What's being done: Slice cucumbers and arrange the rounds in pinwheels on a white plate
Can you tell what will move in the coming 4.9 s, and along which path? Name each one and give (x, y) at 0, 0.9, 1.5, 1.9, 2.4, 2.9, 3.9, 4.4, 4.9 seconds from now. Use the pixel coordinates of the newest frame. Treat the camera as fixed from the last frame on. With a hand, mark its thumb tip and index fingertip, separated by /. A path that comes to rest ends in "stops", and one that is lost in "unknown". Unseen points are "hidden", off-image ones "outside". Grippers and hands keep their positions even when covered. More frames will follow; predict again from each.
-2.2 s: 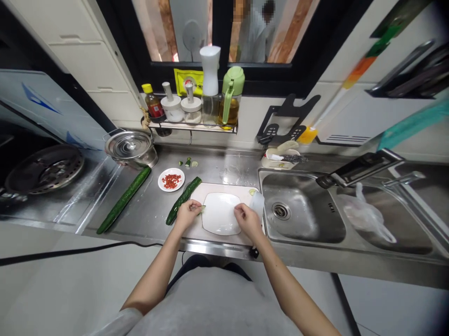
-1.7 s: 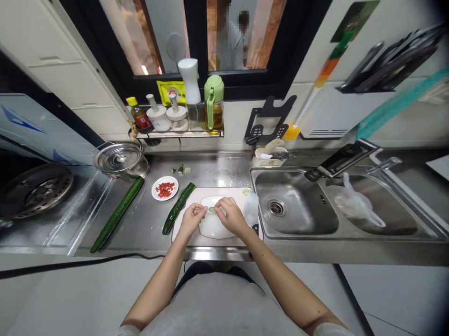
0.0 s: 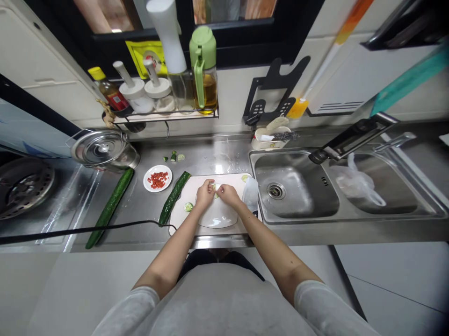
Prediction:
thin cucumber slice: hidden hidden hidden hidden hidden (189, 206) (194, 204) (204, 210) (206, 208)
left hand: (215, 190)/(215, 181) (213, 190)/(213, 184) (213, 190)/(213, 185) (213, 190)/(213, 185) (193, 189)/(192, 185) (186, 208)/(184, 204) (193, 204)/(191, 202) (203, 207)/(201, 205) (201, 207)/(203, 206)
right hand: (219, 191)/(218, 193) (218, 191)/(219, 191) (218, 193)/(218, 191) (218, 194)/(217, 192) (236, 194)/(235, 192) (240, 205)/(239, 204) (212, 203)/(211, 201) (205, 203)/(205, 206) (207, 204)/(207, 207)

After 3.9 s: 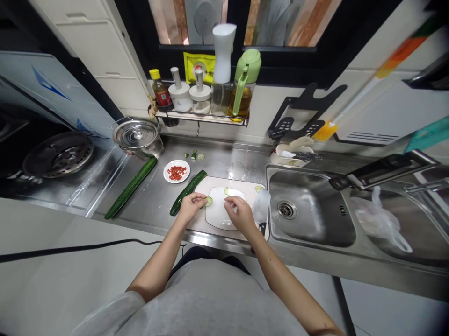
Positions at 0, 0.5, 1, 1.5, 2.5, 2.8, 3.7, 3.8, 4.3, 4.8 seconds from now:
thin cucumber slice: (208, 201) (217, 208) (219, 206) (218, 206) (224, 211) (227, 202) (228, 195) stops
left hand: (208, 200)/(206, 198) (217, 204)/(216, 202) (215, 204)/(217, 204) (218, 206)/(216, 201) (226, 215)/(222, 204) (226, 207)/(225, 199) (226, 195)/(229, 194) stops
right hand: (227, 203)/(225, 201) (220, 202)/(218, 205) (221, 203)/(220, 205) (222, 202)/(222, 203) (227, 212)/(228, 214) (232, 205)/(231, 205) (233, 193)/(231, 193) stops

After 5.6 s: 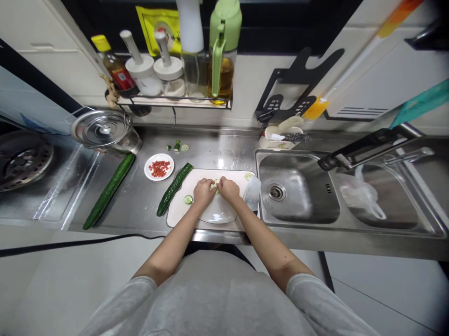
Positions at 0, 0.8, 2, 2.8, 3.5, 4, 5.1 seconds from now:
thin cucumber slice: hidden hidden (188, 200) (204, 202) (211, 201) (214, 197) (227, 198)
left hand: (215, 187)/(214, 184) (203, 184)/(204, 183) (186, 201)/(186, 196) (203, 199)/(202, 196) (211, 195)/(210, 191) (213, 198)/(210, 188) (224, 202)/(226, 196)
right hand: (219, 183)/(221, 182) (222, 181)/(223, 183) (237, 208)/(238, 211) (218, 200)/(217, 197) (216, 199)/(214, 201) (217, 199)/(216, 201) (231, 202)/(231, 203)

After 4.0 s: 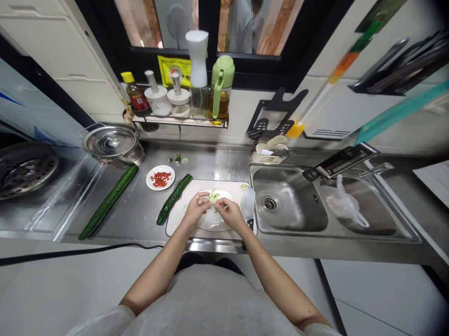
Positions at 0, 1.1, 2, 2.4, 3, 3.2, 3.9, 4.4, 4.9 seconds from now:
thin cucumber slice: (214, 203) (226, 206) stops
left hand: (214, 203)/(210, 195) (222, 210)/(224, 204) (224, 207)/(226, 205) (225, 207)/(226, 205) (225, 208)/(226, 205) (225, 208)/(226, 205) (225, 208)/(225, 204) (223, 208)/(223, 204) (184, 208)/(183, 204)
right hand: (216, 204)/(216, 207) (229, 210)/(228, 212) (232, 211)/(230, 210) (232, 217)/(228, 212) (231, 215)/(227, 211) (231, 215)/(228, 210) (230, 214)/(228, 210) (233, 212)/(231, 207) (241, 210)/(239, 207)

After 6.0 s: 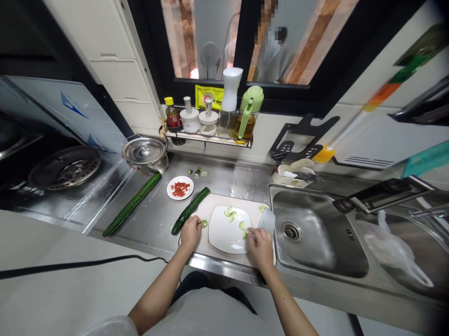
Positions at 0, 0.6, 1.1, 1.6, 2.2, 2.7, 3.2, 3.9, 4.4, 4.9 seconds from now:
thin cucumber slice: (203, 224) (228, 229) (229, 226) (229, 224) (228, 223) (229, 224) (230, 223) (243, 227) stops
left hand: (201, 223)/(201, 224) (227, 224)/(226, 226) (228, 219)/(229, 222) (227, 222)/(226, 218) (230, 225)/(225, 213) (230, 224)/(225, 212) (231, 227)/(228, 217) (241, 229)/(240, 227) (242, 229)/(241, 229) (242, 229)/(241, 230)
right hand: (250, 233)/(247, 229) (229, 228)/(227, 230) (233, 225)/(230, 224) (233, 225)/(229, 223) (232, 226)/(232, 233) (232, 225)/(232, 231) (234, 226)/(236, 233) (244, 227)/(249, 230) stops

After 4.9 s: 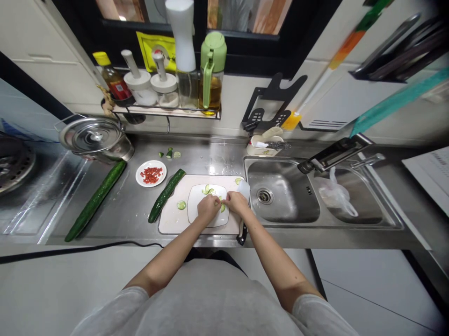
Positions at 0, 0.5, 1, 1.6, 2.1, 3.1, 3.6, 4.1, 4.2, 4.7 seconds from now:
left hand: (220, 202)/(220, 204) (221, 203)/(220, 203) (221, 202)/(220, 203) (220, 202)/(220, 203) (221, 202)/(220, 203) (220, 202)/(220, 202) (197, 201)/(198, 200) (178, 210)/(179, 208) (178, 208)/(178, 204) (179, 206)/(179, 205)
right hand: (224, 201)/(227, 201) (230, 197)/(233, 199) (226, 200)/(230, 202) (227, 201)/(229, 201) (229, 198)/(231, 203) (232, 199)/(234, 205) (235, 200)/(235, 203) (232, 203)/(233, 206) (232, 203)/(232, 207) (230, 206)/(231, 209)

